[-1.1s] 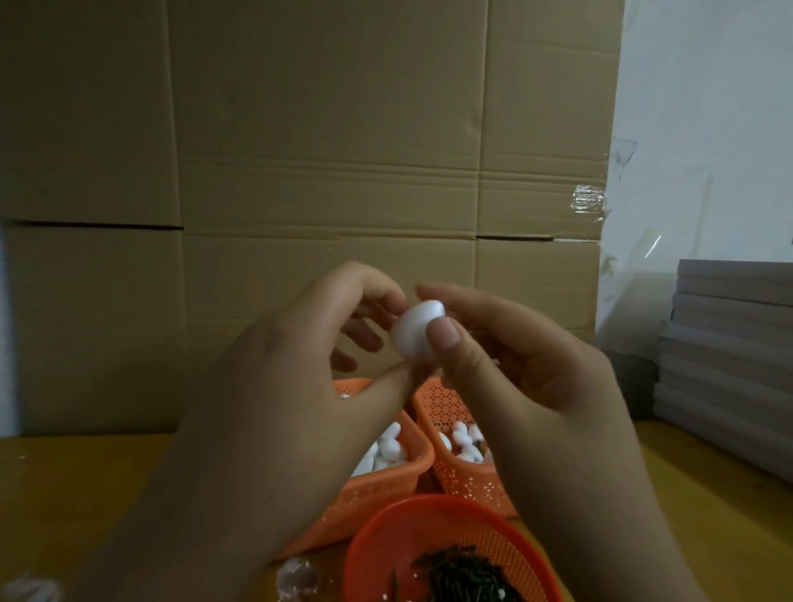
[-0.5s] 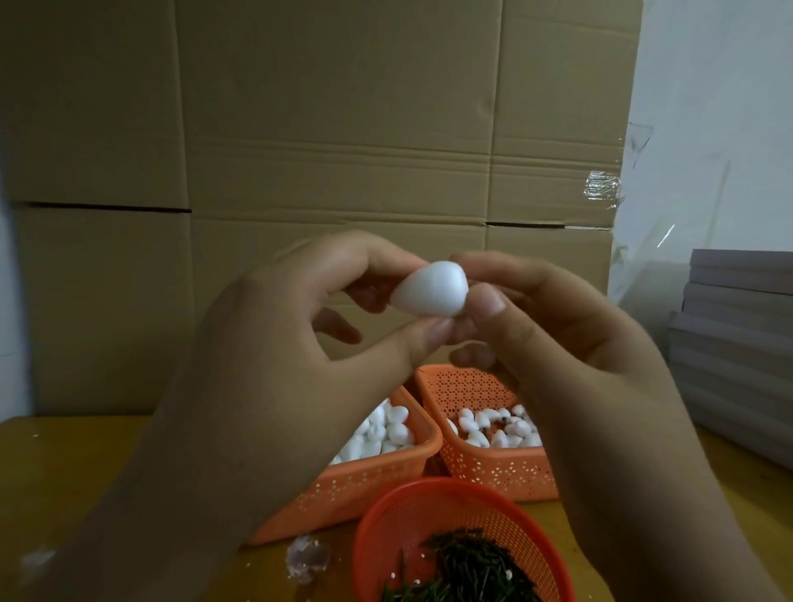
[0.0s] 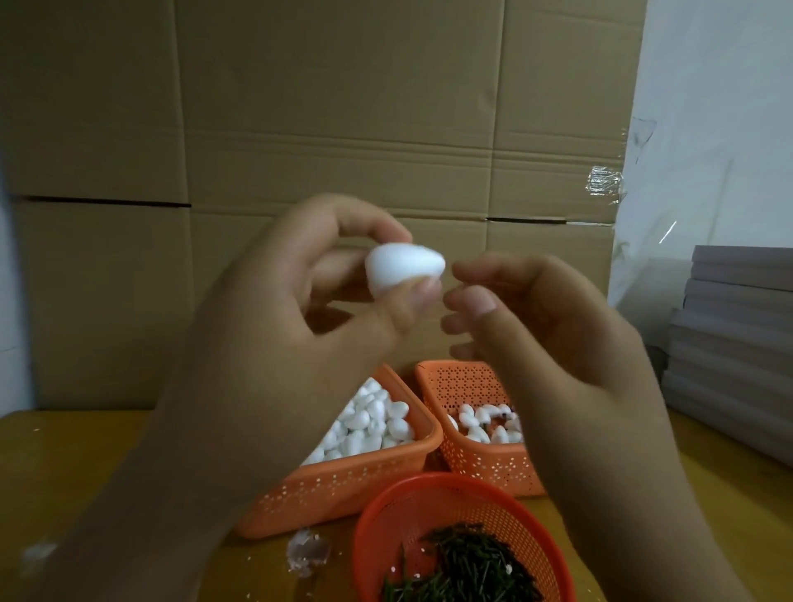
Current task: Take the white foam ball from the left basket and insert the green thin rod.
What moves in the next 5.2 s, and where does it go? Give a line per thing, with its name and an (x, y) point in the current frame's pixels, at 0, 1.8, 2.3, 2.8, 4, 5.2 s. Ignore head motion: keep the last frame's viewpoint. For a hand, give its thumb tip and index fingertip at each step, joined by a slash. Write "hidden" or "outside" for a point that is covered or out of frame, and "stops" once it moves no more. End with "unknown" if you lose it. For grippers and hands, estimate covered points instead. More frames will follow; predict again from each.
white egg-shaped foam ball: (404, 269) (371, 284) (377, 288) (378, 292) (407, 289) (415, 310)
thin green rod: hidden hidden hidden hidden (450, 292) (457, 312)
left hand: (467, 284)/(418, 223) (391, 293)/(386, 286) (390, 308)/(386, 284) (393, 312)/(386, 290) (422, 319)/(443, 269) (445, 327)/(446, 295)

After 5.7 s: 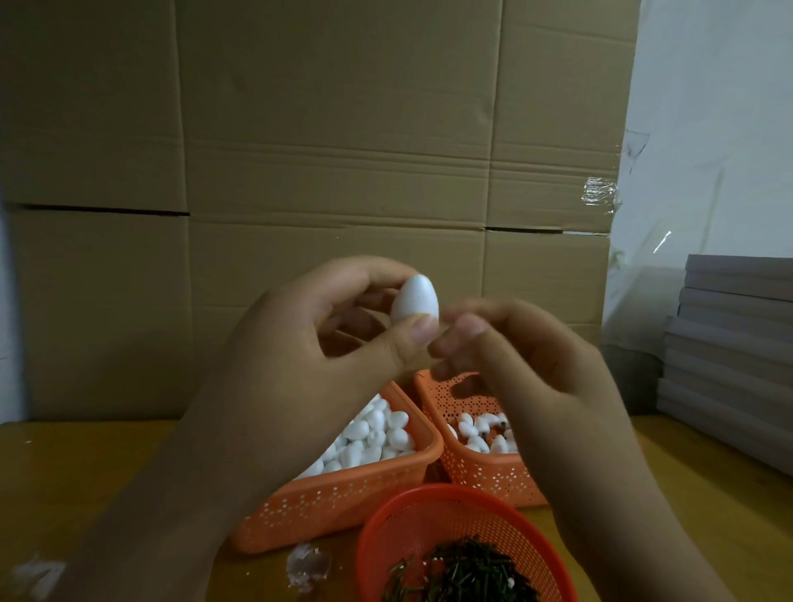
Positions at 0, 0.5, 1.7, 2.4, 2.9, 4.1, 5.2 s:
white egg-shaped foam ball: (415, 307) (462, 321) (457, 327) (452, 328) (458, 320) (448, 298) (459, 312)
thin green rod: hidden hidden (424, 341) (419, 340) (444, 351) (444, 333) hidden
left hand: (446, 329)/(442, 288) (457, 348)/(442, 315) (437, 343)/(434, 333) (435, 337)/(429, 327) (439, 361)/(448, 375) (446, 336)/(467, 367) (461, 353)/(490, 359)
right hand: (458, 325)/(433, 319) (482, 323)/(459, 309) (477, 325)/(462, 315) (479, 332)/(454, 320) (491, 314)/(459, 300) (487, 308)/(434, 318) (480, 313)/(438, 308)

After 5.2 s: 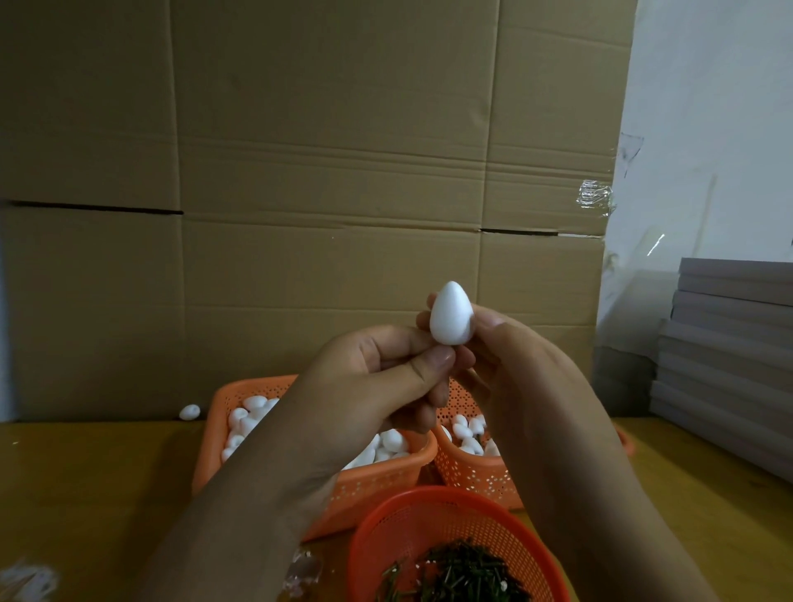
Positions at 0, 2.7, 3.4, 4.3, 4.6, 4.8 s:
white egg-shaped foam ball: hidden hidden (429, 281) (431, 299) (418, 302) (415, 299)

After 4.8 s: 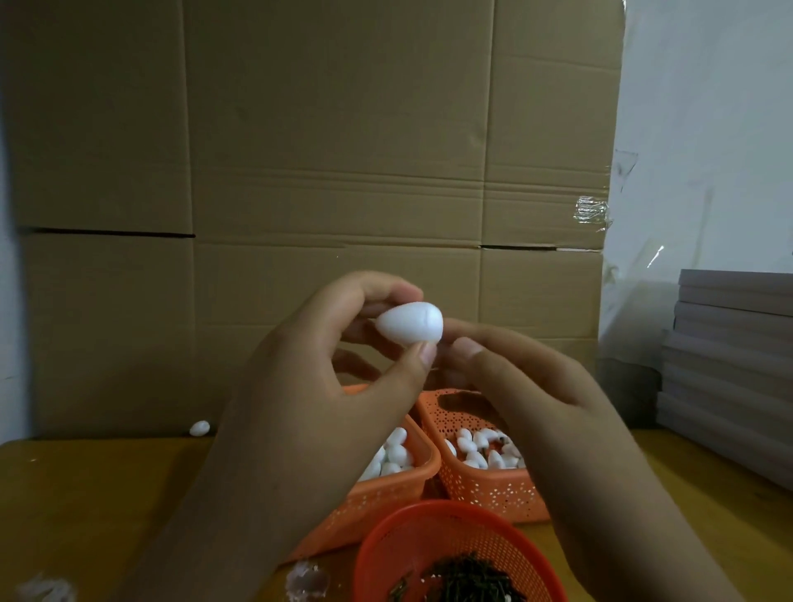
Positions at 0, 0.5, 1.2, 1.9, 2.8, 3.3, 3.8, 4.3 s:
white egg-shaped foam ball: (410, 324) (416, 331) (411, 334) (399, 349) (431, 343) (428, 346) (425, 344) (422, 348)
left hand: (435, 360)/(438, 296) (445, 351)/(428, 322) (448, 353)/(429, 323) (436, 362)/(411, 346) (454, 372)/(467, 302) (458, 369)/(468, 298) (450, 367)/(457, 331) (447, 378)/(440, 325)
right hand: (437, 351)/(406, 336) (458, 347)/(421, 302) (479, 342)/(430, 319) (494, 322)/(447, 313) (450, 340)/(405, 344) (456, 343)/(415, 326) (447, 348)/(399, 333) (448, 346)/(433, 326)

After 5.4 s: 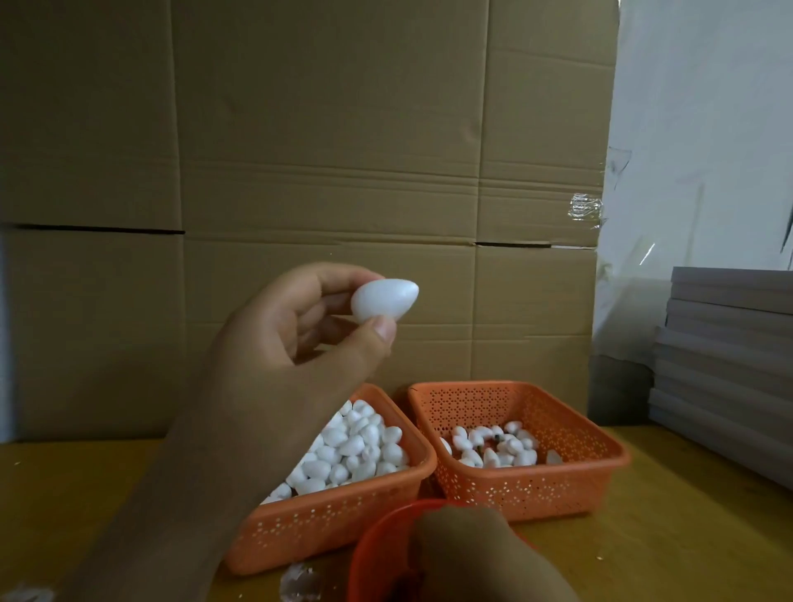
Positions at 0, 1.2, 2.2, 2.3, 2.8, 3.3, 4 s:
white egg-shaped foam ball: hidden hidden (405, 319) (408, 320) (403, 325) (407, 329) (449, 347)
thin green rod: hidden hidden (470, 326) (461, 325) (441, 350) hidden hidden

